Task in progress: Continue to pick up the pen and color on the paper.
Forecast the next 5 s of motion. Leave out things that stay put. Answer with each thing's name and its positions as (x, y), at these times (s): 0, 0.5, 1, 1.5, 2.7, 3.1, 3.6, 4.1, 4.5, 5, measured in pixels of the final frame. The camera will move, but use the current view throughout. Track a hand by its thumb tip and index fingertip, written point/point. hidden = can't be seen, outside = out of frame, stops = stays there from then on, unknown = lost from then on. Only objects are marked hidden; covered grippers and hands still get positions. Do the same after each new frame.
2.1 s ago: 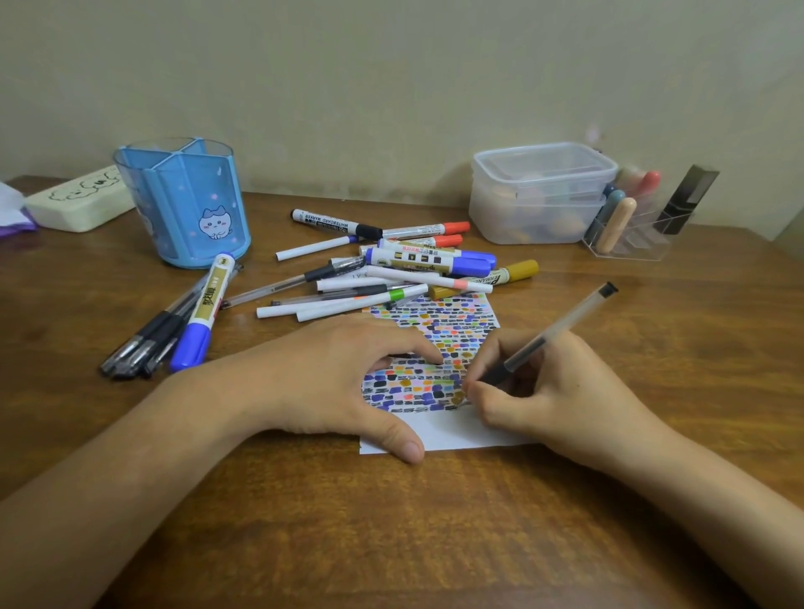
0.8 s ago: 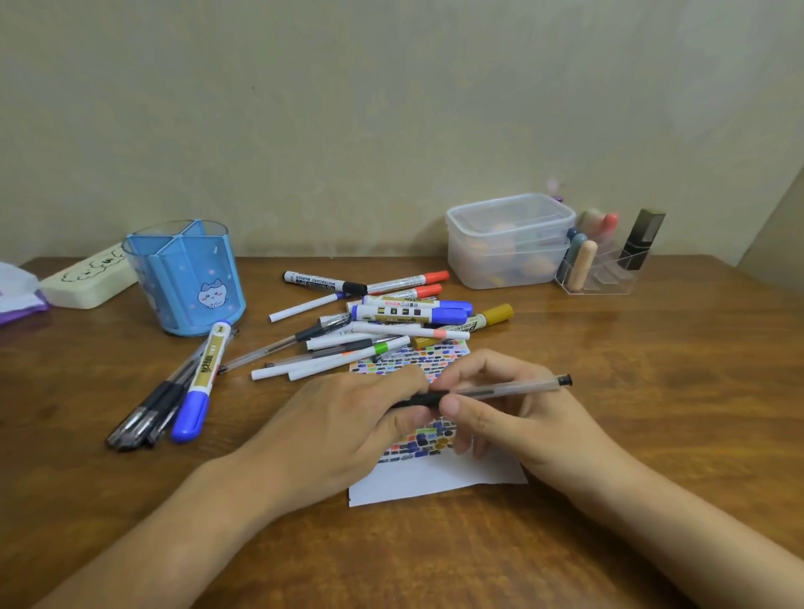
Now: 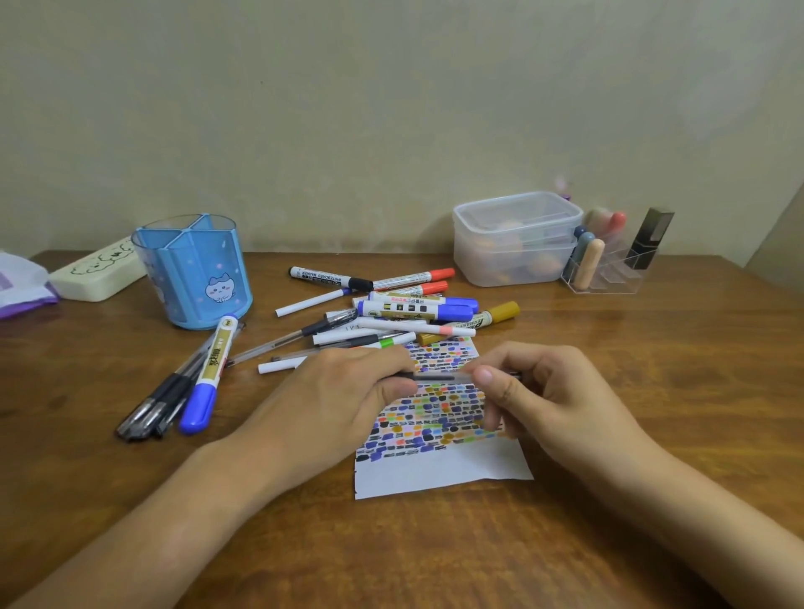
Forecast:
clear gel pen with black grip: (430, 375) (436, 376) (420, 388) (237, 366) hidden (223, 382) stops
white marker with green band: (381, 344) (381, 344) (381, 344) (381, 344) (355, 349) (390, 370) (455, 402) (496, 362) (484, 389) (484, 394)
left hand: (419, 378)/(415, 387) (426, 381)/(416, 398) (415, 398)/(424, 387) (263, 346)/(253, 345) (347, 355)/(353, 346) (396, 378)/(403, 370) (421, 412)/(430, 404) (431, 410)/(445, 364) (439, 407)/(439, 406) (429, 402)/(421, 420)
right hand: (474, 365)/(460, 383) (479, 351)/(474, 396) (472, 371)/(454, 372) (476, 368)/(454, 370) (467, 379)/(450, 392) (462, 390)/(435, 337) (463, 410)/(447, 385) (470, 354)/(444, 371) (459, 372)/(446, 386) (468, 380)/(448, 400)

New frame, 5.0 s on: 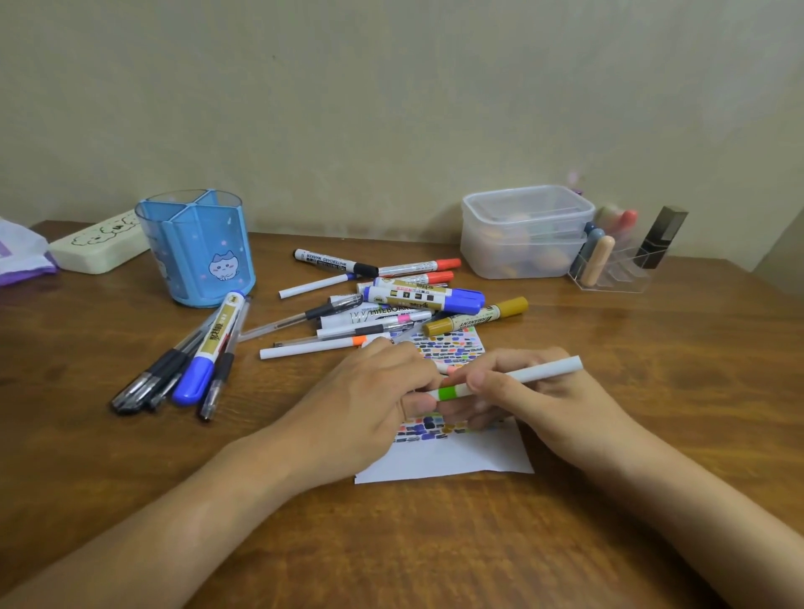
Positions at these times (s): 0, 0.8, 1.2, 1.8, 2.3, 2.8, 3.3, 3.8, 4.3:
white marker with green band: (500, 380) (512, 378) (502, 382) (506, 381) (505, 381) (506, 383) (505, 383) (505, 381) (526, 359)
left hand: (433, 390)/(424, 407) (415, 361)/(422, 382) (415, 364)/(422, 382) (415, 362)/(419, 381) (417, 364)/(421, 383) (417, 365)/(422, 383) (425, 373)/(423, 384) (426, 382)/(424, 389) (427, 392)/(434, 390)
right hand: (474, 370)/(453, 389) (461, 424)/(457, 419) (456, 427)/(453, 426) (458, 429)/(457, 431) (458, 429)/(455, 433) (458, 432)/(457, 433) (456, 430)/(455, 433) (456, 427)/(454, 430) (467, 383)/(478, 378)

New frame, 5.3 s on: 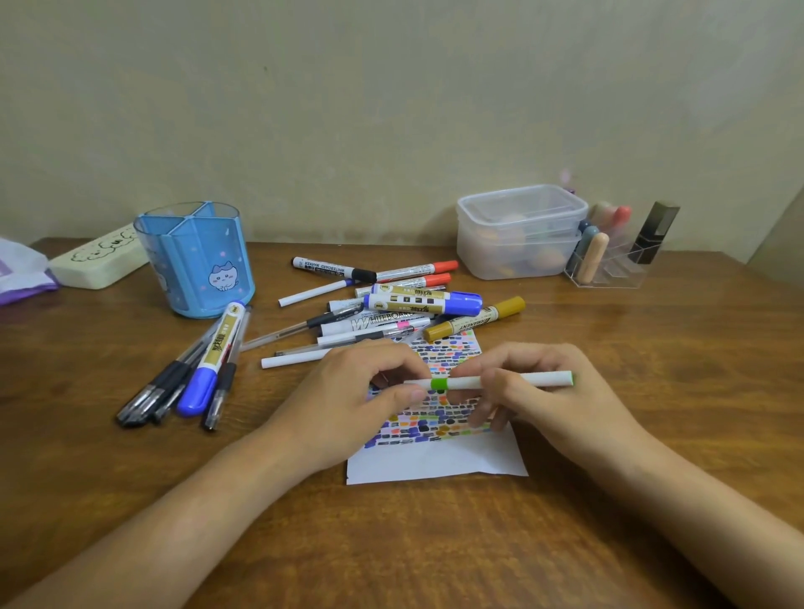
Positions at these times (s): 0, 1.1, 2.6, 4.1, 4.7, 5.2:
white marker with green band: (490, 382) (467, 383) (232, 378) (214, 381) stops
white marker with salmon-pink band: hidden hidden (417, 378) (435, 365) (498, 331) (526, 373)
left hand: (427, 388)/(437, 386) (419, 382)/(427, 379) (272, 350)/(261, 328) (263, 339)/(275, 282) (484, 416)/(449, 384) (479, 410)/(431, 411)
right hand: (480, 368)/(459, 382) (451, 401)/(441, 363) (463, 406)/(444, 402) (469, 388)/(458, 367) (459, 373)/(452, 364) (472, 362)/(468, 391)

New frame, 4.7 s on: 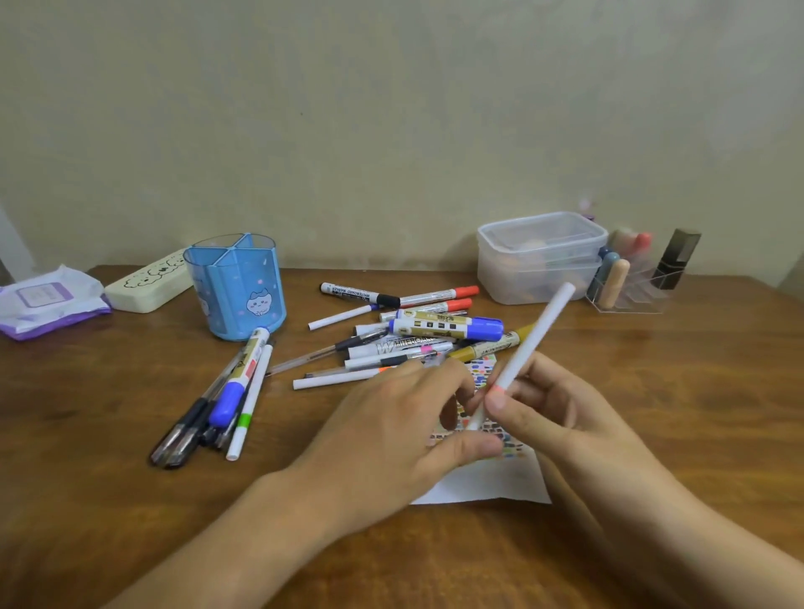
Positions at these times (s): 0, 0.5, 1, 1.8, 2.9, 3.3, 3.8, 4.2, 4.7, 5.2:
white marker with salmon-pink band: (520, 358) (548, 400) (549, 402) (539, 406) stops
left hand: (508, 441)/(473, 408) (503, 435)/(456, 435) (491, 422)/(442, 447) (464, 485)/(471, 417) stops
right hand: (483, 398)/(476, 389) (496, 388)/(491, 416) (498, 398)/(491, 428) (490, 446)/(485, 441) (492, 448)/(490, 454) stops

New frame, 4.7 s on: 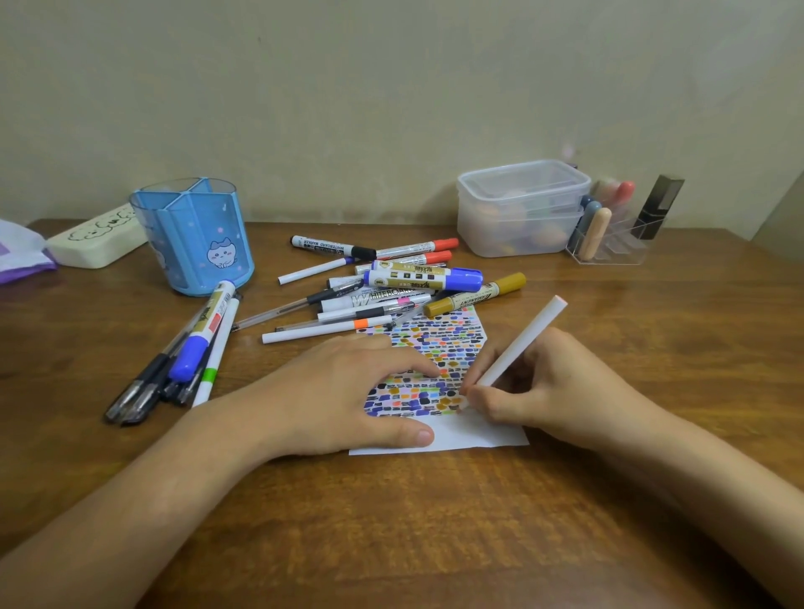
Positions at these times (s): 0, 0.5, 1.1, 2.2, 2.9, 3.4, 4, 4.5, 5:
white marker with salmon-pink band: (515, 350) (515, 350) (526, 335) (505, 329) (497, 332) (437, 312) (444, 329) (444, 330) (436, 332)
left hand: (438, 432)/(449, 363) (440, 431)/(452, 364) (431, 393)/(447, 366) (430, 355)/(449, 345) (443, 354)/(459, 350) (416, 322)/(427, 320) (430, 351)/(439, 331) (431, 340)/(425, 355) (425, 351)/(430, 353)
right hand: (473, 398)/(465, 400) (471, 396)/(466, 399) (471, 387)/(472, 384) (480, 336)/(476, 347) (471, 350)/(460, 344) (482, 335)/(465, 332) (472, 352)/(462, 340) (469, 348)/(468, 364) (475, 322)/(467, 355)

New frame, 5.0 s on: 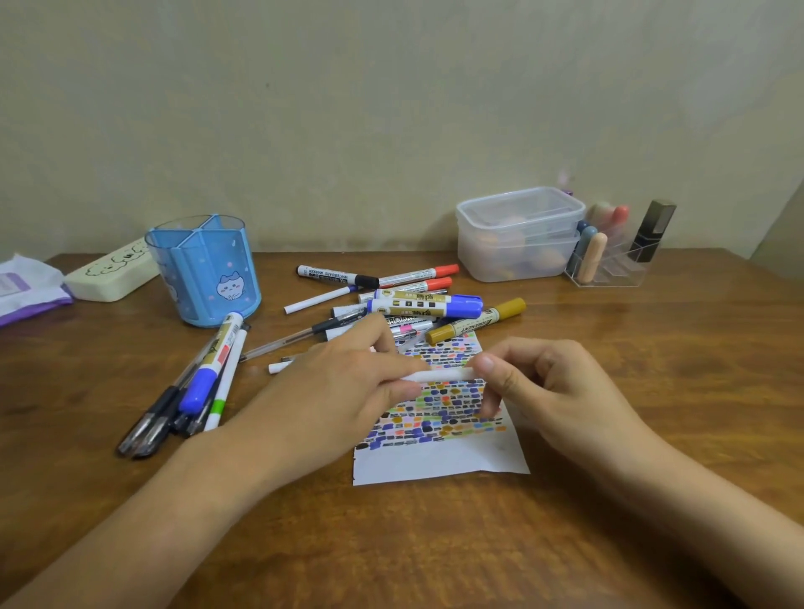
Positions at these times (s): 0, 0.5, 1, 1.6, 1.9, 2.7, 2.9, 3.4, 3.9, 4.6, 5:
white marker with salmon-pink band: (430, 375) (237, 333) (227, 395) (249, 381) (259, 374) stops
clear gel pen with black grip: (304, 334) (304, 334) (304, 334) (306, 330) (312, 318) (407, 336) (438, 360) (513, 378) (513, 390) (523, 380) (529, 365)
left hand: (426, 381)/(431, 382) (249, 329)/(256, 329) (275, 345)/(265, 348) (297, 326)/(308, 310) (300, 318)/(310, 308) (395, 351)/(413, 340) (436, 379)/(446, 361) (440, 379)/(456, 328) (463, 379)/(443, 403) (437, 461)/(443, 384) (433, 477)/(445, 386)
right hand: (473, 353)/(466, 384) (485, 340)/(462, 361) (481, 349)/(459, 376) (476, 352)/(458, 385) (470, 363)/(453, 394) (450, 398)/(420, 326) (456, 401)/(427, 335) (471, 361)/(480, 380) (463, 359)/(460, 412) (490, 387)/(465, 391) (474, 406)/(476, 407)

